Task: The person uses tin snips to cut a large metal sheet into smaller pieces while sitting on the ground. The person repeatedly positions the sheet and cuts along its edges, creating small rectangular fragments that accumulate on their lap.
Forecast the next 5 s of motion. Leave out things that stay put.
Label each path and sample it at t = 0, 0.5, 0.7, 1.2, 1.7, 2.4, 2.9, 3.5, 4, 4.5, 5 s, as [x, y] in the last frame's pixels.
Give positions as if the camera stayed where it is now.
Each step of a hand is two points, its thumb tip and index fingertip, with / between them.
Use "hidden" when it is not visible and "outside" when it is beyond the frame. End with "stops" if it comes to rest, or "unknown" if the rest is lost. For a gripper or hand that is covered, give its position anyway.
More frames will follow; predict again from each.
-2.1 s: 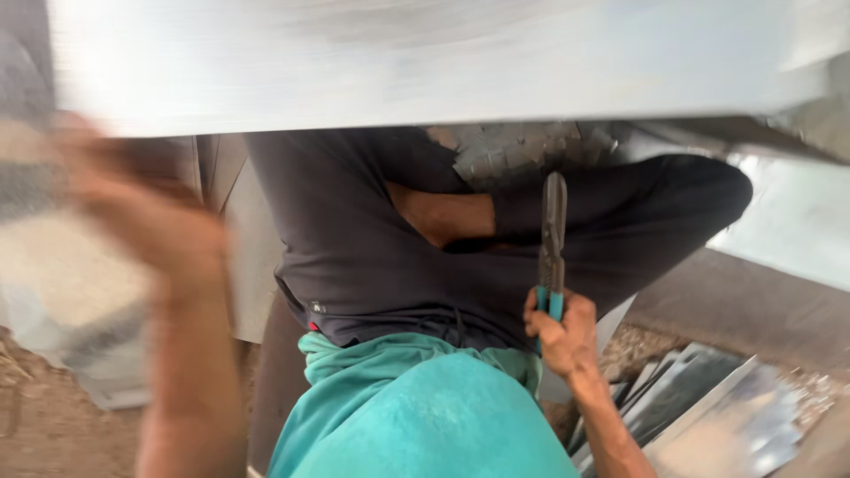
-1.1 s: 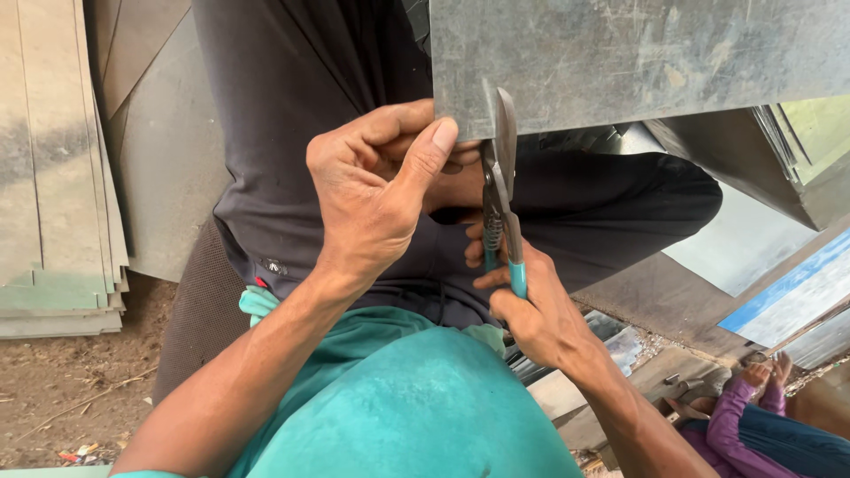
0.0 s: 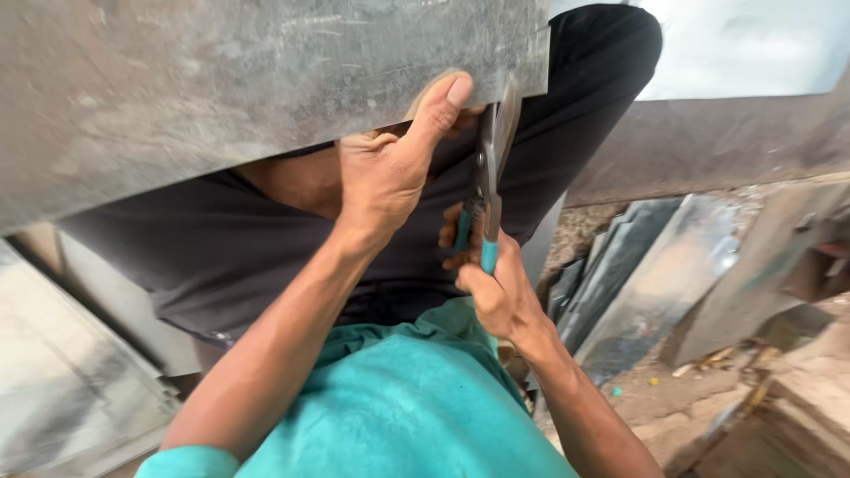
tin snips with teal handles: [487, 183] [490, 170] [492, 162] [497, 163] [415, 186] [364, 185] [465, 199] [489, 185] [480, 185] [451, 174] [446, 181]
metal sheet with orange stamp: [266, 80] [262, 91] [236, 55] [118, 6] outside outside [319, 13] [278, 58] outside outside [631, 194]
left hand: [454, 93]/[454, 67] [460, 108]/[460, 85] [448, 94]/[449, 76] [433, 129]/[417, 95] [168, 155]/[184, 145] [222, 158]/[228, 146] [336, 98]/[340, 120] [486, 119]/[479, 102] [476, 64]/[440, 76] [292, 72]/outside [636, 359]/[630, 354]
right hand: [468, 275]/[453, 217] [474, 255]/[462, 229] [474, 232]/[469, 220] [493, 242]/[485, 235] [439, 261]/[421, 245] [405, 265]/[387, 250] [488, 282]/[439, 241] [468, 275]/[452, 227] [511, 252]/[515, 242] [451, 249]/[446, 231] [451, 255]/[443, 244]

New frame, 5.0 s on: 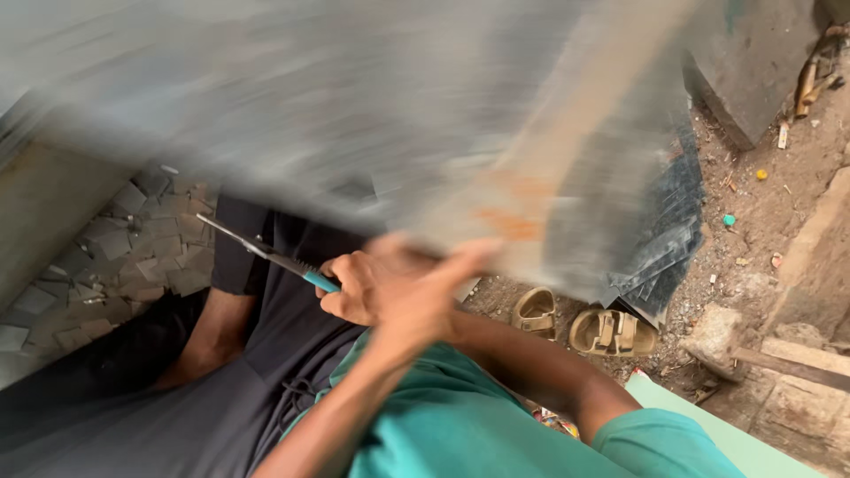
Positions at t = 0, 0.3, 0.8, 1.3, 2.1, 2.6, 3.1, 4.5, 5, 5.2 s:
tin snips with teal handles: [268, 254] [289, 238] [282, 219] [262, 219] [101, 312] [139, 266] [316, 222] [238, 264] [265, 229] [265, 232]
metal sheet with orange stamp: [385, 119] [620, 133] stops
mottled galvanized metal sheet: hidden hidden outside outside outside outside outside outside outside [5, 303]
left hand: [491, 238]/[494, 236] [549, 285]/[563, 265] [341, 255]/[353, 177] outside outside outside outside outside [122, 195]/[127, 187] [128, 214]/[133, 199]
right hand: [331, 295]/[330, 289] [326, 288]/[324, 286] [325, 250]/[317, 259] [298, 258]/[293, 265] [147, 312]/[156, 309] [151, 227]/[170, 220] [362, 254]/[362, 257] [288, 272]/[283, 269] [306, 302]/[293, 291] [304, 304]/[294, 296]

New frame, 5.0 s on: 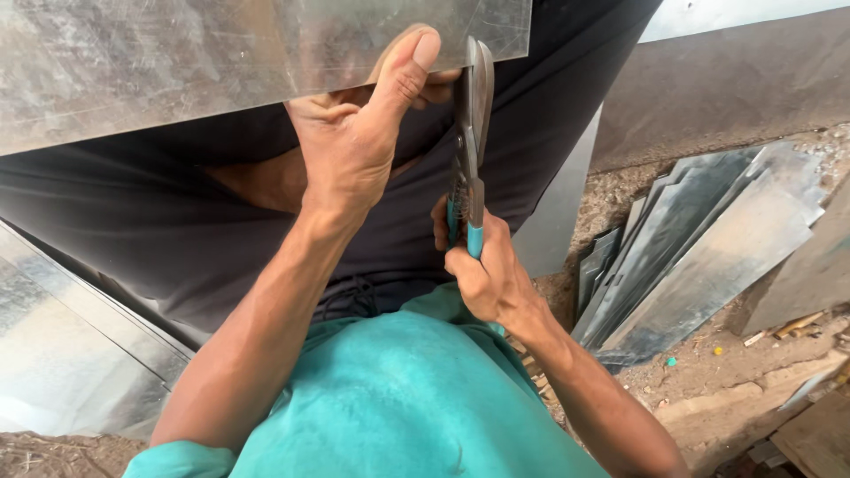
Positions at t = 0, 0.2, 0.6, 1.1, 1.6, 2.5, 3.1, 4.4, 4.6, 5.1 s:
tin snips with teal handles: [470, 157] [464, 156] [460, 186] [311, 172] [348, 156] [475, 172] [453, 186] [486, 294] [480, 291] [415, 182]
mottled galvanized metal sheet: [252, 53] [249, 69] [392, 30] outside [229, 1] [250, 24] [132, 17] outside stops
left hand: [431, 44]/[428, 27] [411, 63]/[414, 40] [357, 42]/[368, 32] [177, 175]/[87, 105] [168, 182]/[96, 100] [463, 95]/[457, 73] [354, 75]/[311, 75] [437, 281]/[440, 310] [424, 275]/[429, 305] outside/[47, 168]
right hand: [457, 258]/[442, 228] [452, 255]/[437, 231] [443, 282]/[426, 263] [368, 274]/[332, 207] [397, 230]/[397, 222] [444, 266]/[431, 205] [491, 245]/[492, 223] [510, 293]/[485, 240] [488, 297]/[474, 240] [426, 280]/[395, 263]

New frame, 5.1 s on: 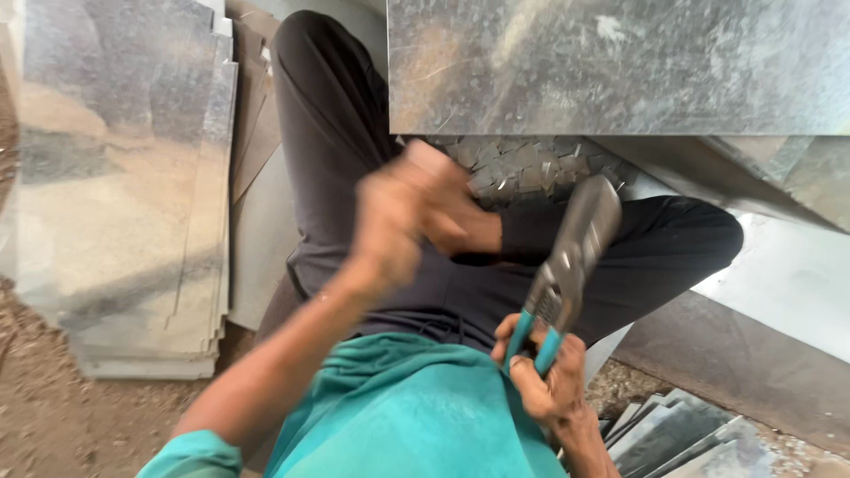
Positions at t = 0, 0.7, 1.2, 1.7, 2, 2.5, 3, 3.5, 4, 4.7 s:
tin snips with teal handles: [558, 285] [513, 261] [514, 255] [577, 305] [572, 291] [565, 283] [599, 326] [586, 304] [583, 288] [521, 280]
mottled galvanized metal sheet: [618, 66] [613, 122] [598, 136] [456, 165] [453, 169] [452, 156] [433, 142] [493, 157] [482, 160] [502, 133]
left hand: [438, 138]/[470, 151] [455, 164]/[466, 146] [465, 120]/[458, 156] [562, 208]/[565, 216] [565, 223]/[569, 212] [565, 209]/[560, 200] [600, 217]/[583, 220] [608, 217]/[606, 208] [613, 232]/[615, 226] [429, 143]/[421, 124]
right hand: [522, 357]/[503, 332] [500, 334]/[490, 299] [518, 322]/[507, 312] [541, 376]/[536, 313] [528, 365]/[530, 299] [532, 338]/[538, 331] [546, 361]/[541, 346] [538, 358]/[529, 315] [536, 345]/[526, 324] [528, 354]/[504, 302]

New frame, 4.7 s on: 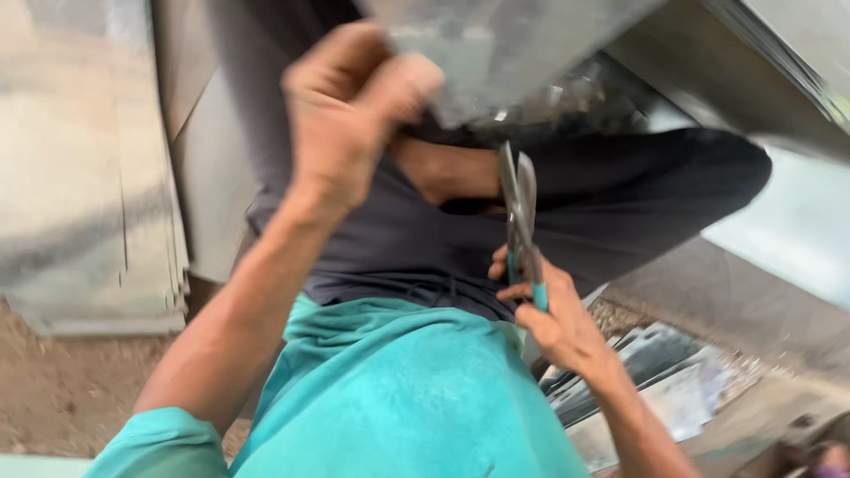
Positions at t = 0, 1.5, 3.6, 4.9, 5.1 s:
tin snips with teal handles: [521, 232] [516, 248] [525, 225] [476, 195] [546, 246]
mottled galvanized metal sheet: [511, 46] [586, 83] hidden [650, 420] [650, 420]
smooth dull grey metal sheet: hidden hidden outside [523, 52] [453, 71]
left hand: [422, 60]/[411, 31] [441, 80]/[438, 68] outside [376, 13]/[379, 87] [516, 137]/[493, 166]
right hand: [525, 315]/[500, 255] [511, 335]/[497, 283] [503, 276]/[496, 268] [496, 271]/[484, 258] [510, 319]/[502, 266]

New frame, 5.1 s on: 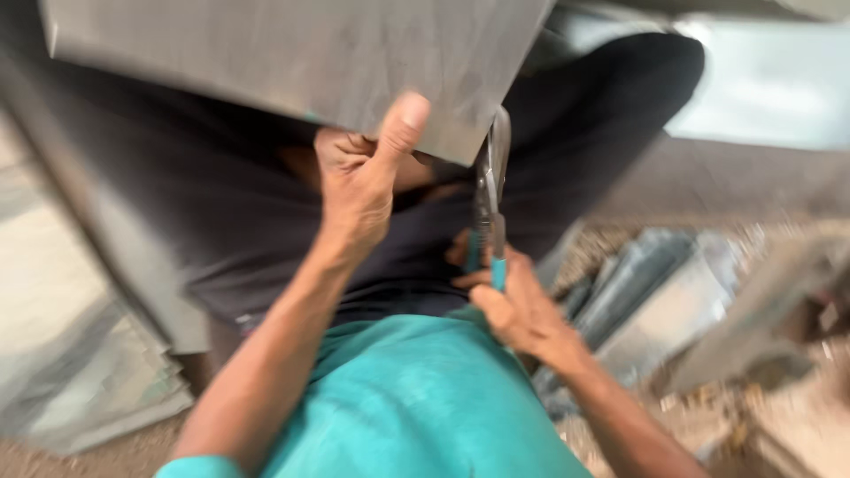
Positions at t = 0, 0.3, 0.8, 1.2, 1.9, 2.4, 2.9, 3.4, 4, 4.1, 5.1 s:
tin snips with teal handles: [490, 206] [506, 220] [499, 205] [488, 218] [518, 205] [514, 214] [415, 186] [424, 189] [497, 251] [488, 247] [465, 214]
smooth dull grey metal sheet: [305, 60] [358, 94] [367, 91] [308, 82] [409, 97] [414, 118] [354, 11] [340, 42] [428, 98] [428, 97] [580, 61]
left hand: [404, 109]/[396, 147] [494, 137]/[494, 127] [493, 139]/[493, 128] [487, 120]/[465, 131] [515, 143]/[511, 132] [522, 139]/[520, 125] [280, 157]/[218, 83] [301, 166]/[268, 88] [380, 128]/[348, 129] [264, 50]/[262, 80] outside
right hand: [475, 294]/[455, 240] [474, 306]/[457, 236] [466, 275]/[457, 257] [501, 279]/[500, 269] [479, 290]/[461, 259] [474, 289]/[461, 272] [461, 274]/[417, 224] [484, 257]/[471, 248] [514, 321]/[495, 287] [507, 316]/[489, 283] [489, 279]/[485, 271]

